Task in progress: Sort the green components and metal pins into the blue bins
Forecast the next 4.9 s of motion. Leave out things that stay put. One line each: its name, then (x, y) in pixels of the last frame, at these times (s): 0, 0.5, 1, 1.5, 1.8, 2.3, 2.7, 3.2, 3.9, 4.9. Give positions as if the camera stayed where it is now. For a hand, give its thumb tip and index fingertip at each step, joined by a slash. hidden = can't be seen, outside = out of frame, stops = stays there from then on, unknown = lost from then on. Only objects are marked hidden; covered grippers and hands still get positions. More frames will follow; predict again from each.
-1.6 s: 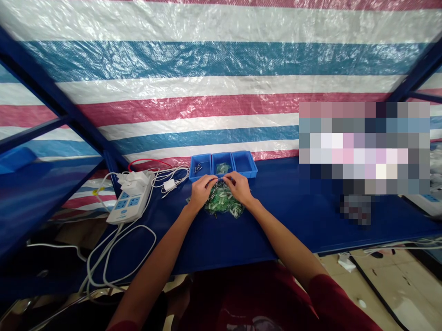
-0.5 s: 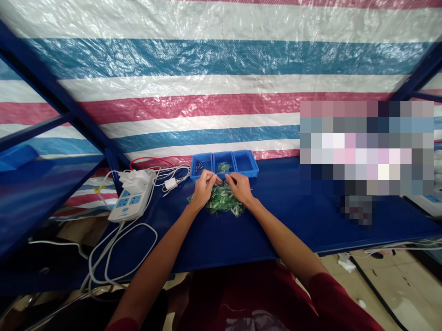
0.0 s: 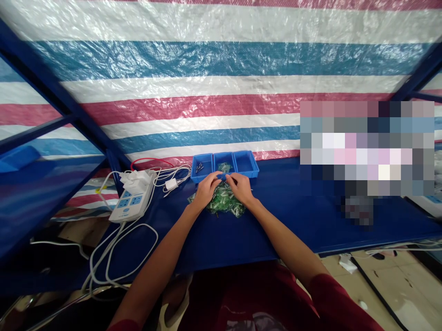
small metal pin: (222, 177) (222, 181) (222, 178) (221, 179) (221, 178) (221, 177) (223, 176) (222, 179) (202, 166) hidden
left hand: (220, 180)/(222, 175) (224, 182)/(220, 178) (219, 178)/(219, 179) (218, 179)/(218, 182) (219, 178)/(219, 179) (216, 176)/(216, 178) (217, 179)/(222, 176) (219, 179)/(220, 175) (198, 166)/(201, 175) (220, 180)/(221, 179)

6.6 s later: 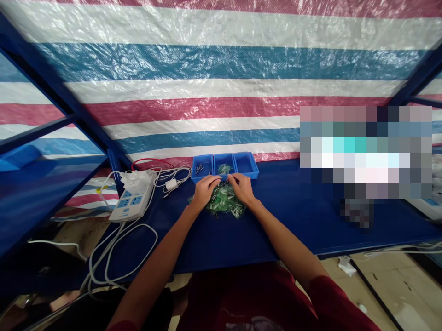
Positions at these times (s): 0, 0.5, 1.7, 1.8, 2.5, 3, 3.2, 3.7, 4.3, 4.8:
green component in clear bag: hidden hidden hidden hidden hidden (222, 193) (224, 178) stops
left hand: (219, 180)/(221, 179) (222, 183)/(222, 178) (218, 179)/(222, 176) (217, 179)/(222, 176) (204, 169)/(206, 165) (211, 176)/(214, 175) (217, 177)/(218, 172) (220, 178)/(219, 173) (219, 180)/(218, 177) (219, 180)/(218, 180)
right hand: (229, 175)/(227, 182) (224, 180)/(223, 183) (229, 176)/(227, 180) (229, 175)/(227, 180) (225, 182)/(226, 184) (223, 190)/(228, 189) (227, 177)/(232, 180) stops

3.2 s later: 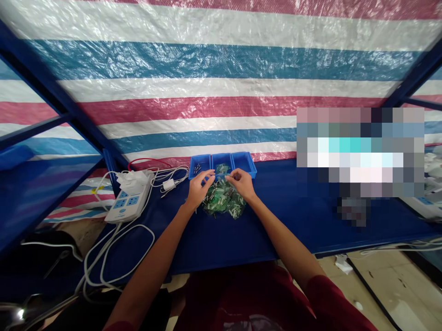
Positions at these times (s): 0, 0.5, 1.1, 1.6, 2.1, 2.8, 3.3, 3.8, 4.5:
left hand: (214, 177)/(215, 172) (217, 178)/(217, 173) (217, 180)/(215, 177) (216, 180)/(216, 180) (217, 179)/(214, 184) (217, 179)/(216, 179) (216, 178)/(215, 173) (216, 179)/(215, 178) (219, 181)/(216, 171)
right hand: (224, 177)/(230, 180) (224, 177)/(226, 179) (223, 180)/(224, 181) (223, 179)/(224, 181) (226, 177)/(223, 174) (223, 178)/(224, 181) (225, 179)/(220, 172) (223, 178)/(224, 184) (226, 175)/(227, 181)

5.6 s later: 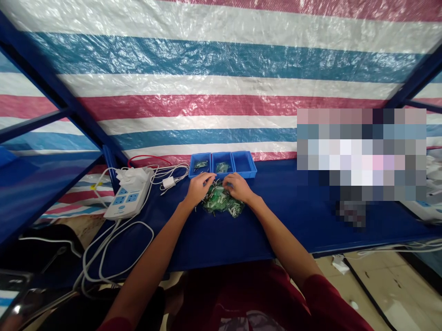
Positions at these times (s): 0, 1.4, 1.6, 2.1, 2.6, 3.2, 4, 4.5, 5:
green component in clear bag: (222, 189) (221, 177) stops
left hand: (214, 177)/(217, 177) (220, 180)/(214, 174) (219, 178)/(214, 175) (223, 183)/(222, 178) (217, 177)/(216, 174) (217, 176)/(213, 170) (214, 173)/(215, 175) (217, 177)/(214, 170) (220, 178)/(217, 176)
right hand: (226, 188)/(222, 188) (227, 176)/(223, 171) (227, 178)/(221, 173) (226, 175)/(226, 178) (224, 177)/(225, 178) (226, 177)/(222, 173) (224, 176)/(222, 177) (227, 175)/(222, 171) (224, 178)/(224, 177)

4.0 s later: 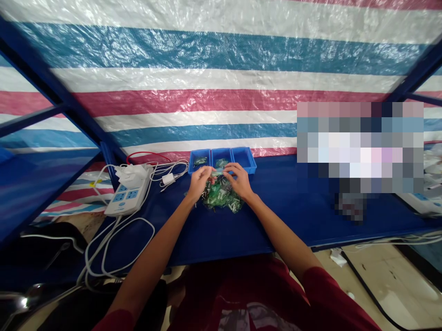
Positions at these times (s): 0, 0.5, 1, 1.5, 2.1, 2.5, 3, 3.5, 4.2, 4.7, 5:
green component in clear bag: (218, 173) (220, 172) (220, 173) (220, 175) (221, 161) stops
left hand: (213, 170)/(215, 172) (216, 173)/(213, 166) (219, 174)/(217, 172) (216, 172)/(217, 173) (205, 165)/(206, 164) (218, 178)/(215, 179) (217, 179)/(217, 179) (217, 176)/(217, 178) (217, 175)/(214, 179) (212, 170)/(211, 171) (212, 171)/(216, 170)
right hand: (224, 172)/(222, 173) (226, 172)/(221, 168) (223, 174)/(223, 174) (225, 172)/(224, 176) (226, 164)/(226, 160) (228, 174)/(225, 173) (228, 173)/(224, 174) (228, 173)/(224, 172) (223, 172)/(222, 177) (220, 174)/(222, 183) (225, 169)/(225, 178)

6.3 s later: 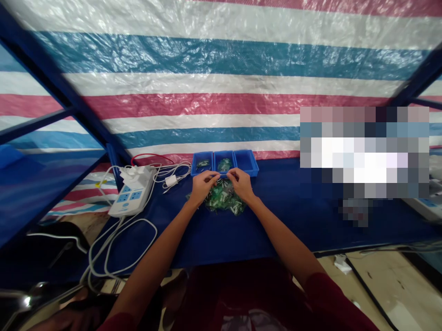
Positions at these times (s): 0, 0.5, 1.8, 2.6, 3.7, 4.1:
small metal pin: (223, 175) (221, 176) (220, 174) (219, 174) (218, 176) (202, 167)
left hand: (218, 176)/(218, 175) (217, 176)/(217, 179) (215, 174)/(216, 174) (216, 173)/(214, 175) (215, 175)/(215, 179) (200, 167)/(201, 176)
right hand: (226, 173)/(225, 176) (224, 174)/(222, 177) (225, 174)/(222, 174) (224, 173)/(223, 178) (224, 174)/(227, 186) (227, 172)/(225, 178)

